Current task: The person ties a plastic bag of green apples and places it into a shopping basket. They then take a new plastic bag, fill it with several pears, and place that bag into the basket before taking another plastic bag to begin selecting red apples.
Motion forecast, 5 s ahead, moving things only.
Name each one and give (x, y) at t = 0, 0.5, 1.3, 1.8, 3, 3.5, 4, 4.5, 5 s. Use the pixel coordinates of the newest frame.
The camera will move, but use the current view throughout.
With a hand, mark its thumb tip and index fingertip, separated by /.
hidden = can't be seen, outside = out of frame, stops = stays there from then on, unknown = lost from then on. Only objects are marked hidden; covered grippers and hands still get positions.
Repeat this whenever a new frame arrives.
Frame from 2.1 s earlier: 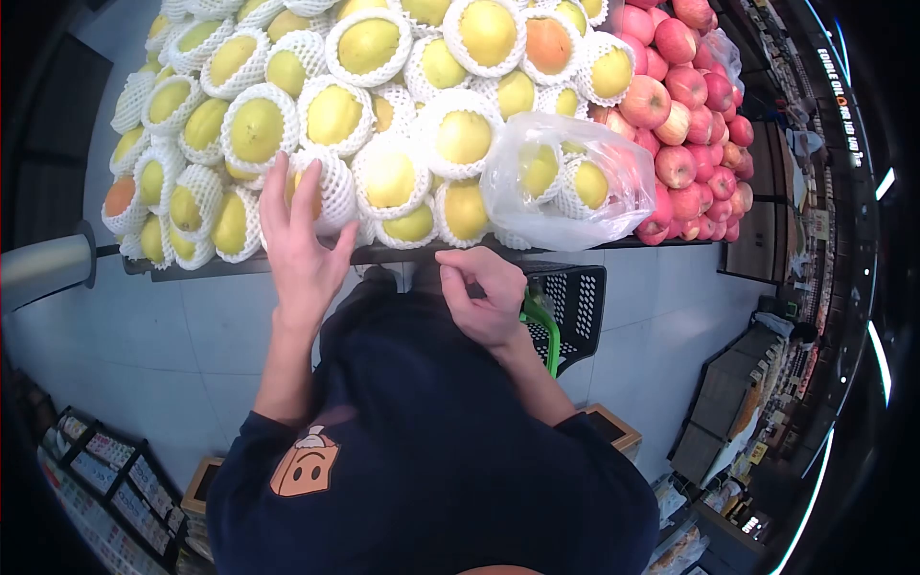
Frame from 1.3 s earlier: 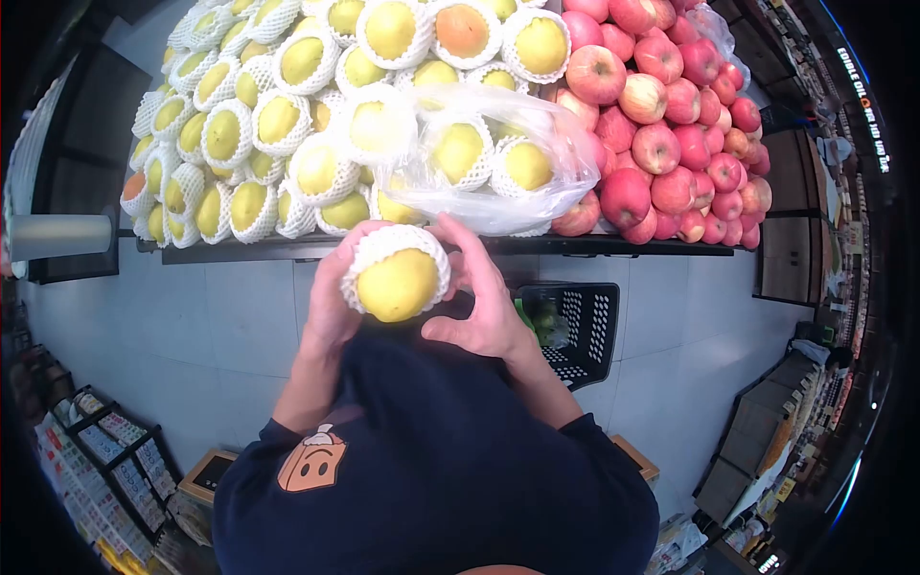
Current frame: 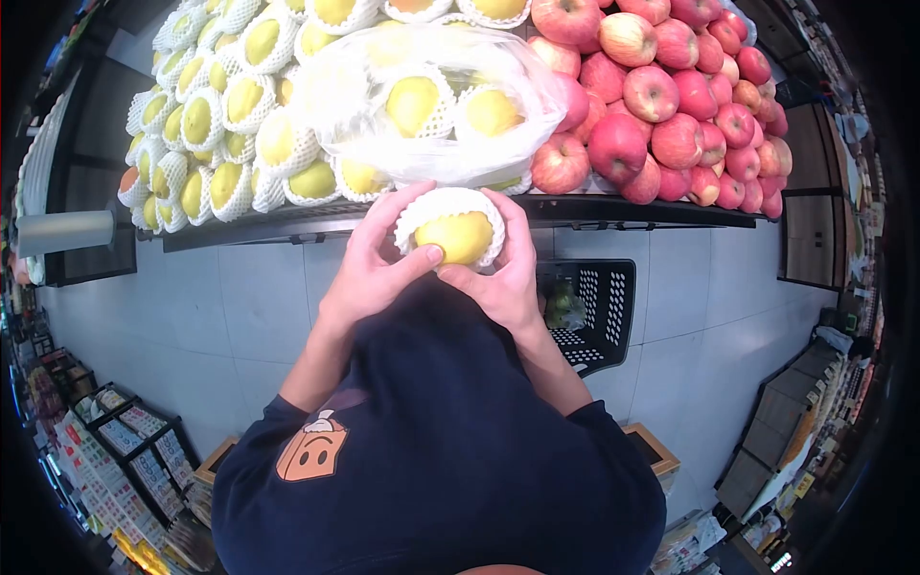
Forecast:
yellow pear with a blush in foam net: (450, 231) (436, 241) (456, 245) (452, 244) (455, 246) (455, 246) (452, 232) (483, 222) (511, 192)
left hand: (439, 253)/(428, 186) (425, 250)/(422, 190) (442, 276)/(443, 213) (420, 252)/(439, 217) (431, 262)/(442, 216) (430, 264)/(442, 217) (452, 280)/(430, 199) (450, 285)/(455, 212) (356, 133)/(360, 97)
right hand: (442, 271)/(480, 191) (460, 267)/(479, 199) (482, 251)/(469, 217) (506, 234)/(466, 220) (494, 235)/(466, 218) unknown

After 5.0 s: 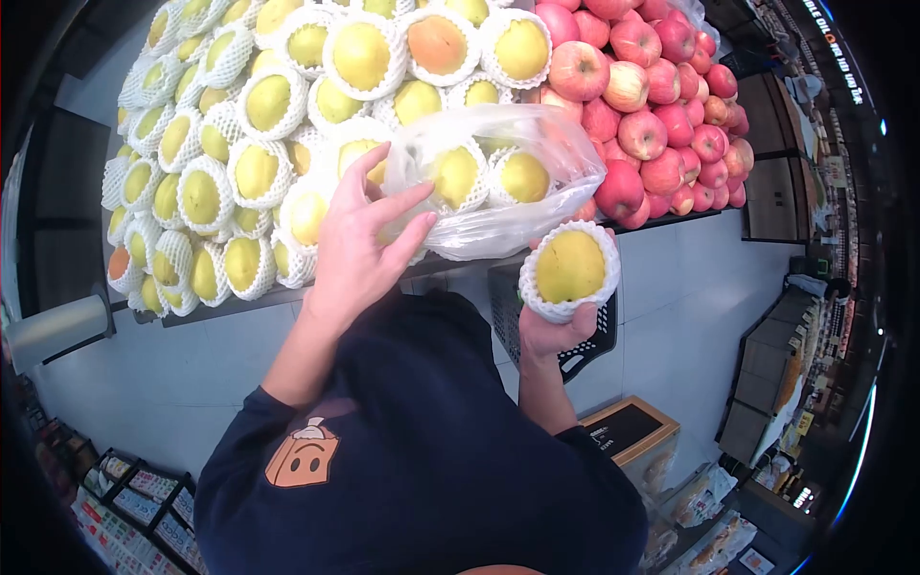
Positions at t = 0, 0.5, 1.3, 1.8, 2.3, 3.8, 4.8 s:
clear plastic bag: (493, 180) (457, 195) (455, 200) (464, 173) (494, 154) stops
yellow pear with a blush in foam net: (569, 269) (556, 254) (500, 176) (502, 132) (493, 126) (496, 131) (511, 132)
left hand: (426, 224)/(425, 187) (362, 235)/(399, 176) (371, 259)/(404, 146) (392, 219)/(423, 113) (420, 186)/(442, 58) (412, 213)/(431, 54) (370, 93)/(357, 7)
right hand: (594, 303)/(606, 230) (552, 297)/(613, 216) (444, 185)/(481, 127) (491, 147)/(488, 94) (501, 162)/(485, 93) (507, 156)/(483, 107) (487, 262)/(485, 247)

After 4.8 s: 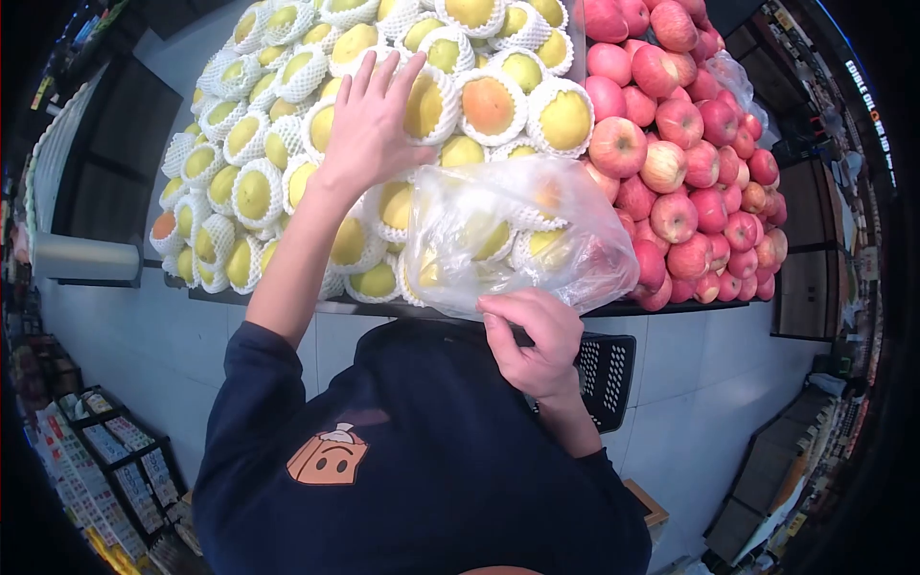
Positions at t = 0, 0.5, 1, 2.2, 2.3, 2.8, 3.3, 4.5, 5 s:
clear plastic bag: (517, 237) (517, 237) (517, 237) (517, 237) (517, 237) (517, 237) (517, 237) (526, 227) (504, 220)
orange and yellow pear in foam net: (418, 103) (339, 184) (335, 266) (322, 258) (320, 257) (319, 261) (316, 256) (507, 274) (503, 254)
left hand: (420, 140)/(419, 59) (255, 212)/(326, 153) (294, 281)/(315, 235) (290, 288)/(309, 237) (284, 281)/(306, 233) (266, 281)/(299, 227) (307, 306)/(283, 225) (415, 386)/(450, 268) (383, 359)/(414, 211)
right hand: (488, 314)/(487, 299) (409, 341)/(402, 281) (327, 303)/(360, 218) (320, 272)/(349, 215) (327, 266)/(349, 215) (328, 269)/(346, 218) (288, 320)/(338, 220) (502, 307)/(515, 227) (520, 291)/(491, 232)

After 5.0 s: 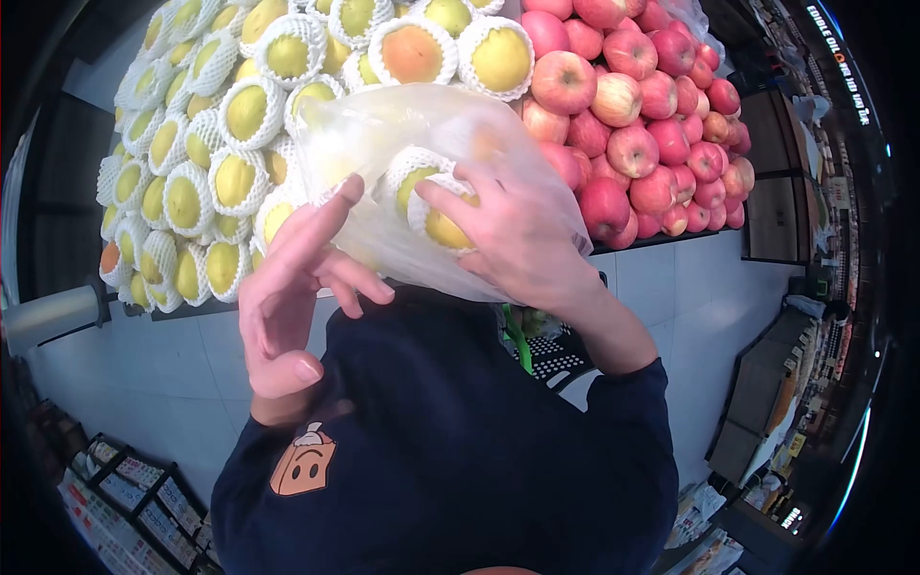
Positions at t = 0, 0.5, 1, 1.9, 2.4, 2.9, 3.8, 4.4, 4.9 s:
clear plastic bag: (438, 180) (446, 189) (446, 194) (458, 198) (458, 198) (458, 198) (458, 198) (458, 198) (439, 182)
orange and yellow pear in foam net: (448, 214) (440, 240) stops
yellow pear in foam net: outside outside outside outside outside (308, 57) (442, 211) (530, 214) (505, 234)
left hand: (319, 374)/(332, 190) (355, 327)/(341, 202) (387, 305)/(374, 221) (302, 184)/(296, 183) outside (194, 55)/(346, 7) (431, 255)/(426, 132) (436, 287)/(397, 183) (335, 225)/(372, 227)
right hand: (472, 252)/(429, 193) (471, 259)/(437, 194) (465, 278)/(436, 216) (458, 256)/(455, 232) (456, 292)/(456, 280) (471, 275)/(480, 240) (512, 240)/(495, 153) (542, 269)/(575, 161) (502, 277)/(528, 181)

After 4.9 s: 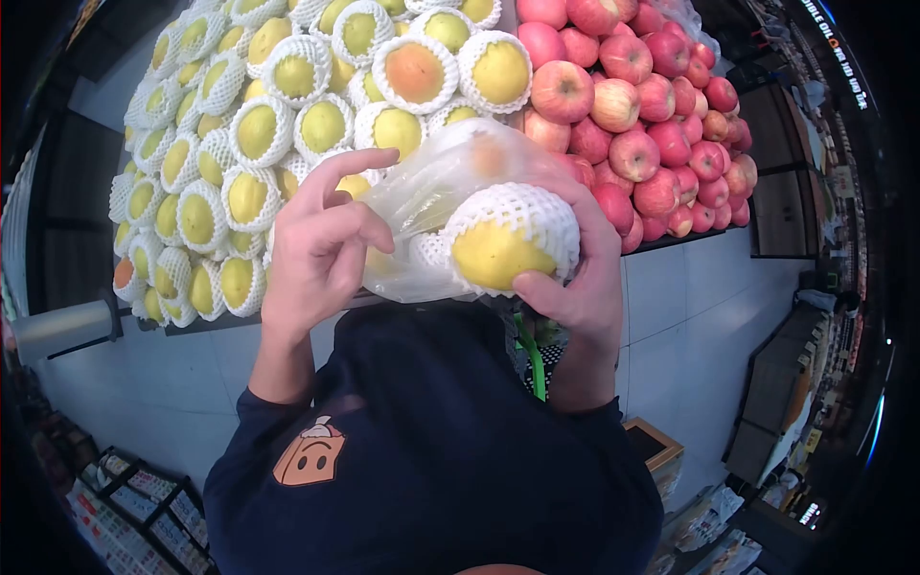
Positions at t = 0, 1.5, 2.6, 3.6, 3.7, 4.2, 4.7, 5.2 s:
clear plastic bag: (446, 194) (476, 203) stops
yellow pear in foam net: (510, 241) (438, 199) stops
yellow pear in foam net: (499, 72) (499, 72) (499, 70) (262, 229) (275, 248) (306, 278) (354, 323) (432, 350)
left hand: (347, 238)/(383, 239) (358, 210)/(419, 112) (486, 90)/(510, 14) (200, 277)/(255, 176) (261, 286)/(235, 195) (239, 295)/(253, 233) (312, 368)/(306, 266) (413, 381)/(415, 310)
right hand: (509, 283)/(530, 190) (495, 212)/(521, 144) (466, 231)/(481, 197) (341, 364)/(328, 259) (314, 347)/(303, 234) (304, 303)/(311, 219) (379, 303)/(365, 265) (463, 399)/(469, 327)

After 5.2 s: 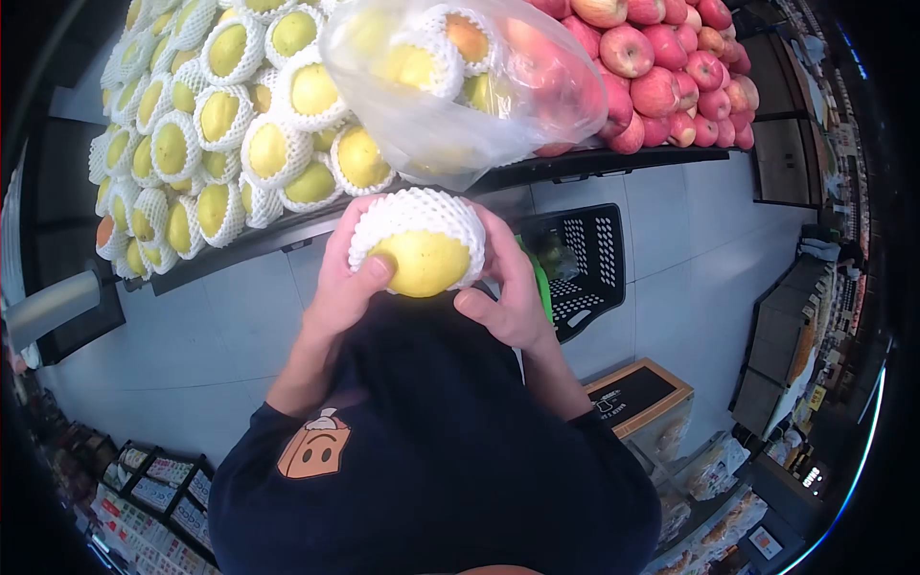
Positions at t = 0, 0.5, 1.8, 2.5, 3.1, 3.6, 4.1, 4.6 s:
clear plastic bag: (460, 86) (460, 86) (472, 74) (578, 111) (581, 93) (512, 91) (564, 62) (532, 40)
yellow pear in foam net: (418, 246) (550, 285) (413, 270) (561, 51) (568, 19) outside (549, 17) (545, 63)
left hand: (389, 264)/(394, 196) (531, 313)/(511, 246) (392, 347)/(435, 178) (530, 134)/(504, 0) (526, 74)/outside (569, 45)/outside (512, 69)/outside (529, 113)/(544, 30)
right hand: (453, 288)/(457, 207) (563, 307)/(556, 243) (565, 132)/(576, 115) (637, 161)/(649, 115) (656, 123)/(647, 72) (559, 100)/(578, 53) (599, 82)/(611, 68) (596, 80)/(609, 63)

